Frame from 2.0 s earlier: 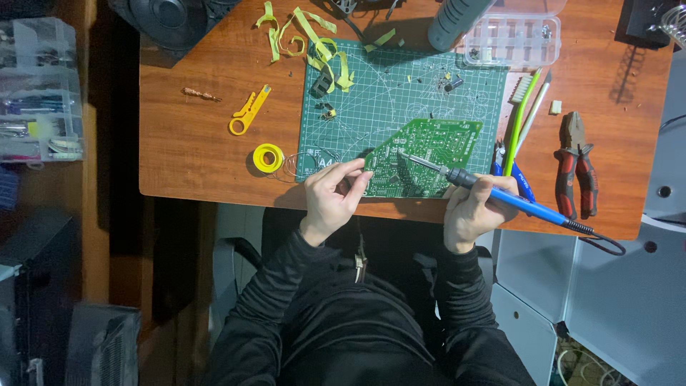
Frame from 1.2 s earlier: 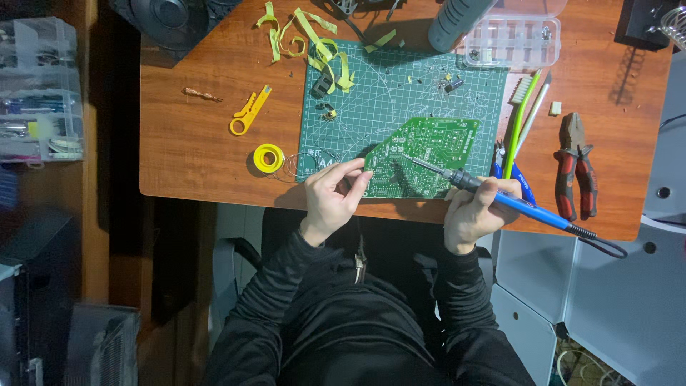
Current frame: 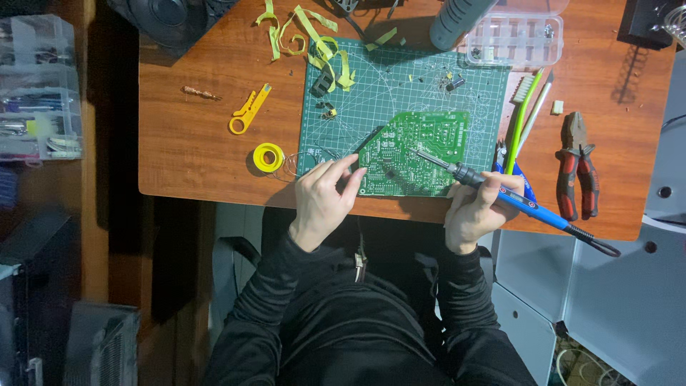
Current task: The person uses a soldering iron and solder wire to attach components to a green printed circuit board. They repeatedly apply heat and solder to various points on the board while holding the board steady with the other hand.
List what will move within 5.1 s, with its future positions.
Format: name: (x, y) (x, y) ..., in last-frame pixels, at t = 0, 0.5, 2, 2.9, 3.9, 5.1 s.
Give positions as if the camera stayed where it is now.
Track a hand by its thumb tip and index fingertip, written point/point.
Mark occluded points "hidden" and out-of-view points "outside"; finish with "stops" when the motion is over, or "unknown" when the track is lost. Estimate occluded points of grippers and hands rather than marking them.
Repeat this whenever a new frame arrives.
left hand: (363, 170)/(357, 158) (342, 143)/(339, 127) (368, 152)/(369, 149) (372, 153)/(374, 150) (364, 140)/(363, 147) (373, 150)/(376, 150)
right hand: (498, 176)/(486, 175) (496, 177)/(485, 175) (493, 175)/(483, 175) (478, 177)/(468, 173) (478, 179)/(472, 174) (486, 179)/(475, 172)

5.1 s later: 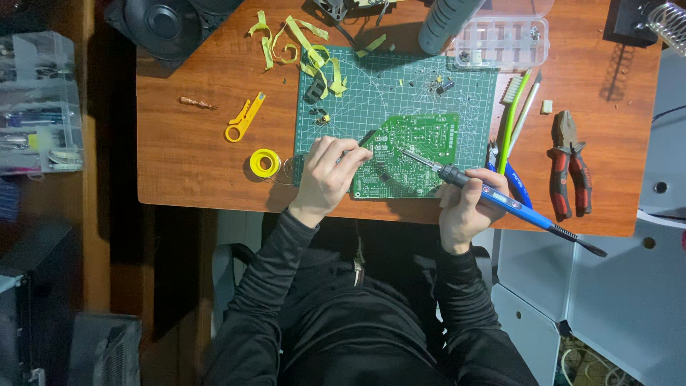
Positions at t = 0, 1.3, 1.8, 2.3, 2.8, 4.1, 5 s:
right hand: (477, 180)/(467, 173) (470, 175)/(462, 172) (474, 176)/(466, 172) (473, 177)/(465, 172) (471, 175)/(462, 172) (462, 175)/(456, 173) (464, 177)/(459, 174)

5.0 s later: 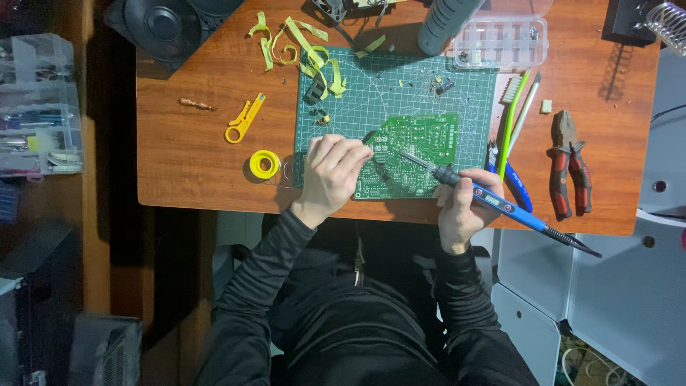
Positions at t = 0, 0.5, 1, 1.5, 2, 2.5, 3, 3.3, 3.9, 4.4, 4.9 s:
blue soldering iron: (480, 193) (479, 194) (478, 194) (478, 194) (477, 193) (476, 196) (469, 197) stops
right hand: (464, 177)/(459, 174) (460, 176)/(457, 175) (461, 177)/(460, 174) (455, 176)/(454, 176) (459, 177)/(458, 174) (460, 178)/(456, 176) (456, 179)/(454, 179) (448, 179)/(448, 179) (441, 182)/(444, 179) (444, 179)/(445, 178) (449, 178)/(447, 176)

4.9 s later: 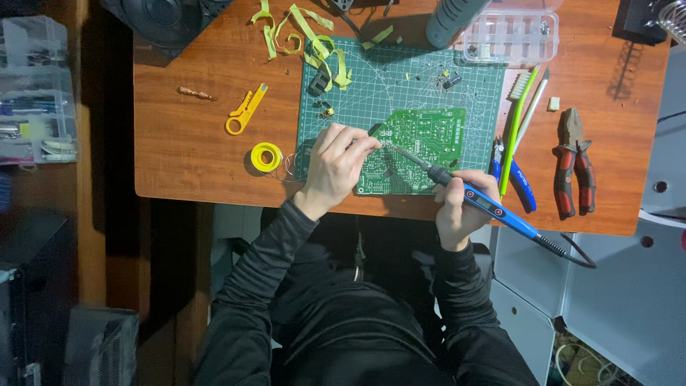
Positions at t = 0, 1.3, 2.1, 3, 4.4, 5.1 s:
blue soldering iron: (471, 194) (468, 195) (469, 195) (466, 197) (471, 195) (485, 189)
right hand: (455, 175)/(453, 173) (449, 180)/(451, 178) (451, 177)/(452, 175) (445, 178)/(449, 178) (455, 175)/(457, 174) (475, 180)/(467, 171)

